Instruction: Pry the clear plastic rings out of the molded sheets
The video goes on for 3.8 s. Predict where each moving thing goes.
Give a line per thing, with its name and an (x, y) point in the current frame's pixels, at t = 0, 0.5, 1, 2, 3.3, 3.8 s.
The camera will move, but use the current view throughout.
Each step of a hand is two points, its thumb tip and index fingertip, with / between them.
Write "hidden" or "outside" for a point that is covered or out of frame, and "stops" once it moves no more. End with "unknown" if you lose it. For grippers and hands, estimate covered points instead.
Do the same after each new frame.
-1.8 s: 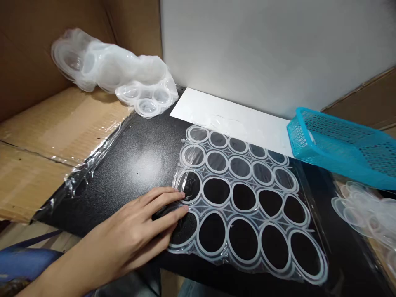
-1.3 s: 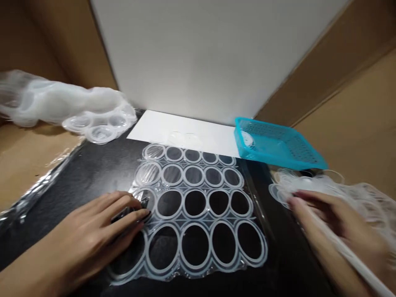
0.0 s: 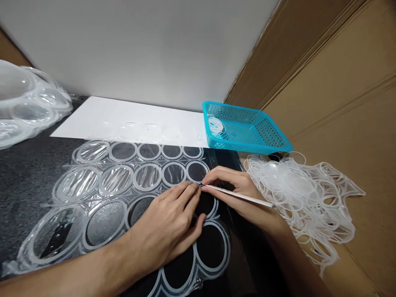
white pry stick: (238, 196) (237, 195) (230, 168) (342, 271) (202, 198) (205, 173)
clear plastic disc: (197, 171) (196, 170) (197, 163) hidden hidden hidden
clear plastic disc: (174, 173) (174, 173) (174, 173) (174, 173) (173, 173) (180, 160)
left hand: (204, 213)/(205, 190) (203, 212)/(206, 191) (203, 213)/(205, 199) (175, 209)/(177, 190) (168, 221)/(174, 193) (168, 222)/(175, 196)
right hand: (205, 186)/(203, 188) (205, 183)/(201, 189) (206, 156)/(199, 157) (262, 201)/(265, 197) (172, 190)/(172, 191) (183, 155)/(179, 158)

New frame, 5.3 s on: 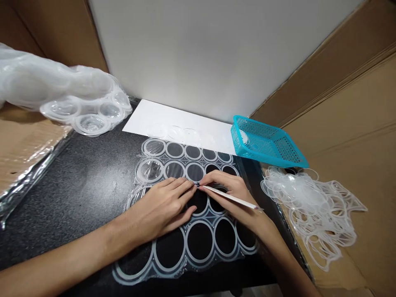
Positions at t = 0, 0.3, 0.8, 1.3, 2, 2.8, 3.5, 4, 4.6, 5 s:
white pry stick: (229, 196) (226, 195) (311, 169) (339, 239) (205, 195) (200, 196) (333, 204) (196, 213) (179, 190) (173, 196)
clear plastic disc: (195, 172) (194, 172) (259, 140) hidden hidden hidden hidden hidden hidden hidden
clear plastic disc: (174, 171) (174, 171) (174, 171) (174, 171) (174, 171) (173, 170) (280, 181) hidden hidden hidden
left hand: (196, 206)/(199, 188) (196, 206)/(200, 189) (196, 206)/(200, 189) (175, 191)/(180, 184) (169, 204)/(176, 186) (170, 203)/(174, 188) (164, 197)/(175, 189) (142, 200)/(154, 191) (142, 200)/(152, 193) (145, 203)/(151, 194)
right hand: (203, 186)/(201, 188) (202, 184)/(198, 185) (270, 146)/(270, 148) (291, 200)/(288, 202) (178, 186)/(176, 189) (176, 185)/(171, 182) (289, 182)/(291, 185) (169, 188)/(168, 192) (148, 184)/(147, 187) (148, 183)/(143, 186)

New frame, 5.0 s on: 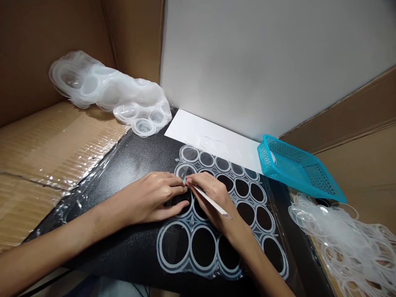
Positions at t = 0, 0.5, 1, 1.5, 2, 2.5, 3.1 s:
white pry stick: (211, 202) (320, 176) outside (309, 208) (315, 207) (311, 207) (326, 228)
clear plastic disc: (185, 172) (267, 150) hidden hidden hidden hidden hidden
left hand: (188, 203)/(189, 196) (189, 205)/(186, 197) (197, 188)/(202, 190) (265, 206)/(269, 192) (260, 212)/(250, 191) (261, 199)/(250, 196) (257, 206)/(246, 210)
right hand: (189, 186)/(184, 187) (278, 151)/(284, 156) (374, 249)/(368, 250) (279, 190)/(276, 191) (289, 185)/(286, 186) (290, 187)/(286, 188) (309, 203)/(299, 215)

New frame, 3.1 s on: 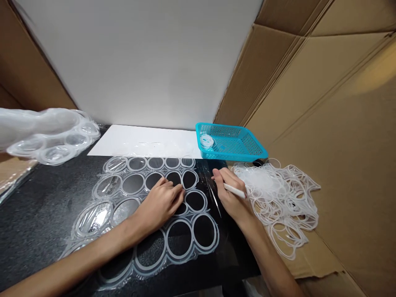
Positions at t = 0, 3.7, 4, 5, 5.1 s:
white pry stick: (231, 188) hidden (263, 268) (213, 197) (212, 197)
molded sheet of clear rings: (150, 213) (135, 226) (131, 226) (134, 220) (134, 220)
clear plastic disc: (187, 162) (189, 180) stops
clear plastic disc: (173, 163) (170, 180) stops
clear plastic disc: (156, 163) hidden (150, 176) stops
clear plastic disc: (137, 163) hidden (130, 175) stops
clear plastic disc: (115, 164) (108, 174) stops
left hand: (184, 192)/(179, 200) (186, 161)/(187, 159) (186, 213)/(190, 199) (187, 214)/(191, 195) (187, 213)/(192, 195)

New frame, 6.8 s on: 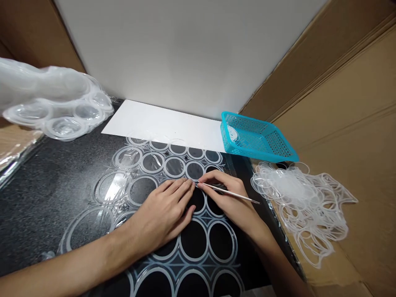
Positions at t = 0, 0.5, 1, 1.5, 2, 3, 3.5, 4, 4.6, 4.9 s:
white pry stick: (230, 193) (220, 196) (316, 171) (264, 227) (202, 193) (193, 193) (205, 185) (197, 197) (235, 149) (294, 176)
clear plastic disc: (195, 171) (195, 170) (263, 148) hidden hidden hidden hidden hidden hidden hidden
clear plastic disc: (174, 166) (174, 166) (174, 166) (174, 166) (174, 166) (174, 166) (174, 166) (175, 166) (197, 145) (250, 154)
left hand: (194, 206)/(197, 184) (194, 205)/(198, 185) (193, 206)/(197, 186) (171, 198)/(177, 183) (166, 199)/(173, 181) (167, 198)/(174, 178) (166, 198)/(172, 185) stops
right hand: (201, 183)/(199, 184) (200, 184)/(194, 183) (272, 149)/(276, 154) (229, 192)/(227, 191) (177, 181)/(173, 183) (176, 179)/(169, 175) (177, 178)/(176, 179) (178, 180)/(172, 182) (204, 138)/(208, 132) (255, 155)/(257, 149)

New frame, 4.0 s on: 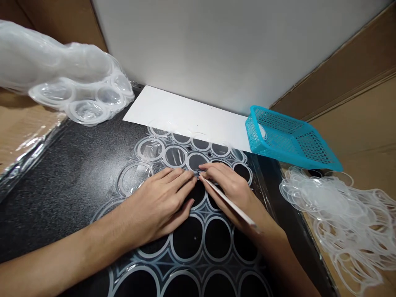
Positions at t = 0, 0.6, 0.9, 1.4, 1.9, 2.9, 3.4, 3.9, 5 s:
white pry stick: (228, 201) (280, 151) (360, 193) (301, 241) (208, 178) (218, 165) (348, 197) hidden (185, 185)
molded sheet of clear rings: (189, 214) (189, 214) (189, 214) (189, 214) (189, 214) (189, 214) (190, 211) (189, 211) (178, 203)
clear plastic disc: (198, 163) (224, 141) (287, 158) hidden hidden hidden hidden hidden hidden
clear plastic disc: (175, 157) (175, 157) (175, 157) (175, 157) (175, 157) (183, 141) (283, 161) hidden hidden
left hand: (193, 198)/(200, 179) (193, 199)/(200, 181) (193, 201)/(200, 181) (180, 191)/(181, 170) (176, 190)/(176, 171) (176, 191)/(177, 177) (169, 175)/(173, 170) (153, 156)/(139, 155) (146, 158)/(147, 146)
right hand: (205, 179)/(198, 181) (239, 134)/(243, 128) (301, 160)/(302, 153) (250, 191)/(247, 184) (178, 170)/(176, 171) (194, 143)/(189, 144) (285, 156)/(289, 156) unknown

